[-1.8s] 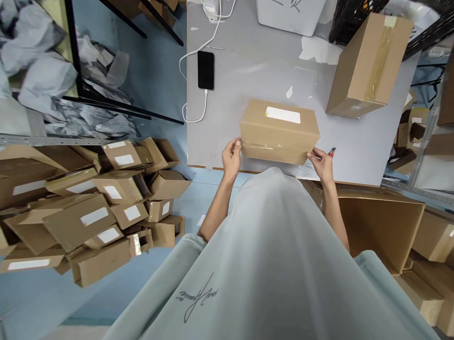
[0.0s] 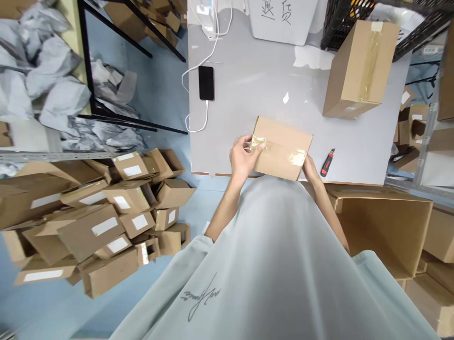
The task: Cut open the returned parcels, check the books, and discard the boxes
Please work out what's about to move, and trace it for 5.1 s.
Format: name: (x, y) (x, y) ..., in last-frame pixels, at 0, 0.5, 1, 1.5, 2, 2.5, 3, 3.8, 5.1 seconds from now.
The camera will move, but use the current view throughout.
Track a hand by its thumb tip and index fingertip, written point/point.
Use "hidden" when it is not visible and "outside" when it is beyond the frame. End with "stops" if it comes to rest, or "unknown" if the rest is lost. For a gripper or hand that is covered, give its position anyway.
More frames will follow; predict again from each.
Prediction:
cardboard parcel with white label: (282, 148) (272, 153) (285, 149) (253, 144) (266, 145) (264, 146) (264, 144) (264, 144) hidden
taller cardboard parcel with yellow tape: (361, 70) (361, 70) (361, 70) (361, 70) (361, 70) (361, 70) (369, 74) (406, 75) (380, 69)
red and black utility knife: (328, 162) (328, 162) (328, 162) (328, 162) (328, 162) (328, 162) (328, 162) (328, 162) (314, 144)
left hand: (263, 143)/(254, 137) (259, 142)/(258, 136) (295, 131)/(292, 124) (241, 143)/(229, 127) (246, 147)/(236, 133) (283, 136)/(282, 118) (331, 105)/(328, 94) (359, 110)/(359, 98) unknown

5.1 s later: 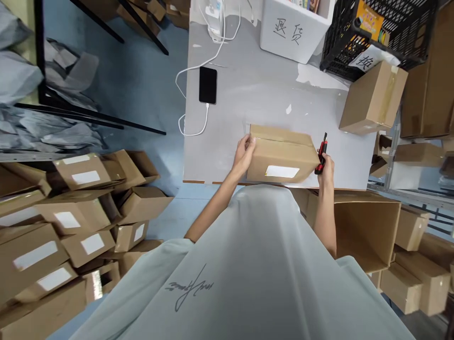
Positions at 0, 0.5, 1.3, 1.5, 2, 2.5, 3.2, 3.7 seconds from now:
cardboard parcel with white label: hidden (286, 163) (284, 163) (284, 163) (284, 162) (285, 162) (315, 180) (316, 177)
red and black utility knife: (321, 155) (332, 167) (271, 166) (270, 166) (271, 166) (270, 166) (345, 180) (345, 180)
right hand: (323, 152)/(317, 153) (331, 165)/(326, 165) (272, 167)/(267, 164) (272, 167)/(266, 165) (273, 166)/(266, 164) (271, 166)/(269, 167) (342, 182)/(340, 178) (344, 183)/(340, 178)

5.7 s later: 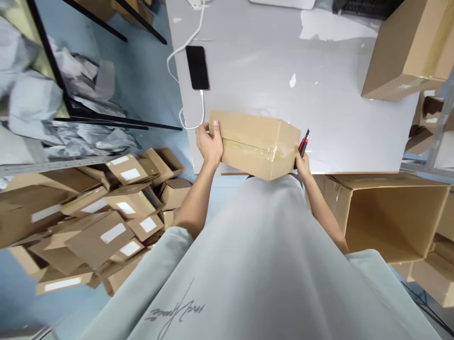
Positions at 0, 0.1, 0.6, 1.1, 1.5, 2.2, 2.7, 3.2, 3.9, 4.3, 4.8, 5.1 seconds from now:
cardboard parcel with white label: (254, 144) (255, 142) (303, 145) (299, 145) (299, 145) (298, 146) (299, 147) (302, 147) (303, 142) stops
red and black utility knife: (303, 145) (308, 143) (341, 143) (305, 162) (282, 163) (278, 169) (278, 169) (305, 180) (350, 157) (339, 145) (338, 147) (341, 151)
left hand: (215, 121)/(212, 124) (212, 120)/(214, 129) (268, 134)/(269, 130) (272, 133)/(270, 124) (274, 131)/(269, 123) (275, 130)/(271, 124) (275, 132)/(272, 128) (275, 137)/(272, 126) (332, 144)/(327, 133) (330, 143)/(325, 132) (331, 144)/(326, 134) (329, 144)/(328, 135)
right hand: (295, 145)/(292, 149) (299, 144)/(295, 144) (335, 144)/(336, 137) (302, 171)/(308, 149) (284, 174)/(282, 152) (285, 189)/(281, 162) (284, 195)/(280, 166) (308, 203)/(307, 175) (352, 170)/(351, 146) (340, 158)/(341, 134) (335, 167)/(335, 139) (345, 173)/(338, 144)

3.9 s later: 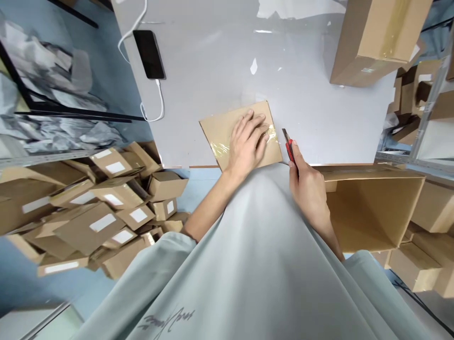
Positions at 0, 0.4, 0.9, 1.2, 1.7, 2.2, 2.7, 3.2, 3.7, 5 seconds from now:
cardboard parcel with white label: (240, 136) (240, 137) (238, 137) (239, 135) (237, 139) (218, 146) (255, 133) (243, 137) (240, 139) (251, 137)
red and black utility knife: (290, 151) (280, 139) (279, 141) (281, 145) (297, 156) (270, 135) (304, 133) (253, 137) (234, 141) (339, 129)
left hand: (270, 137)/(271, 126) (269, 137)/(270, 125) (268, 137)/(271, 127) (268, 137)/(273, 128) (260, 144)/(261, 127) (179, 156)/(164, 136) (209, 137)/(221, 124) (222, 152)/(223, 130) (223, 152)/(225, 130) (223, 149)/(216, 131)
right hand: (291, 166)/(292, 140) (281, 153)/(283, 127) (276, 162)/(276, 132) (285, 169)/(280, 138) (294, 169)/(303, 145) (265, 130)/(267, 138) (301, 134)/(302, 140) (251, 143)/(256, 129) (238, 143)/(237, 134) (335, 131)/(338, 129)

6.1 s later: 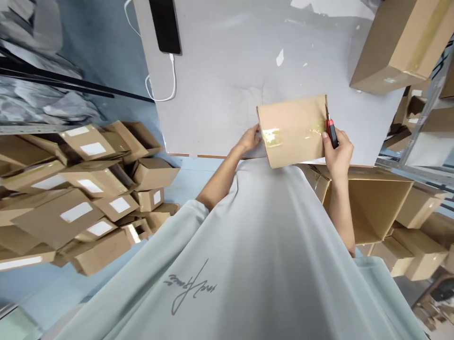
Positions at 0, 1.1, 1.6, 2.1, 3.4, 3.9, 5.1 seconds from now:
red and black utility knife: (331, 130) (269, 155) (266, 165) (330, 163) (323, 156) (324, 147) (328, 147)
right hand: (327, 132)/(324, 129) (269, 162)/(278, 143) (273, 182)/(277, 164) (324, 170)/(335, 152) (319, 178)/(327, 154) (318, 162)/(331, 139) (320, 167)/(333, 143)

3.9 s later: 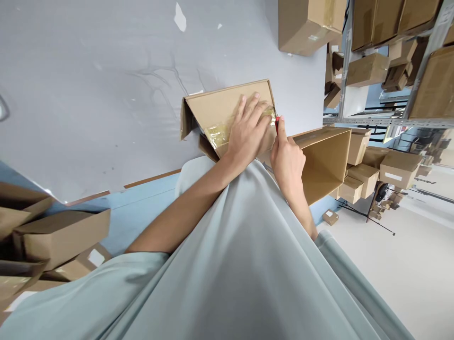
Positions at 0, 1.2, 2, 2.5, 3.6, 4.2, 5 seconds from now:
cardboard parcel with white label: (231, 121) (233, 119) (236, 117) (227, 122) (228, 110) stops
red and black utility knife: (277, 126) (281, 123) (300, 136) (285, 104) (286, 113) stops
left hand: (269, 122)/(274, 120) (277, 129)/(277, 120) (269, 123)/(268, 121) (211, 133)/(159, 113) (179, 102)/(179, 109) (217, 132)/(227, 125) (235, 156)/(234, 152)
right hand: (277, 142)/(281, 115) (281, 146)/(285, 118) (298, 145)/(302, 127) (282, 114)/(287, 107) (270, 104)/(265, 96) (254, 104)/(249, 69) (233, 88)/(228, 54)

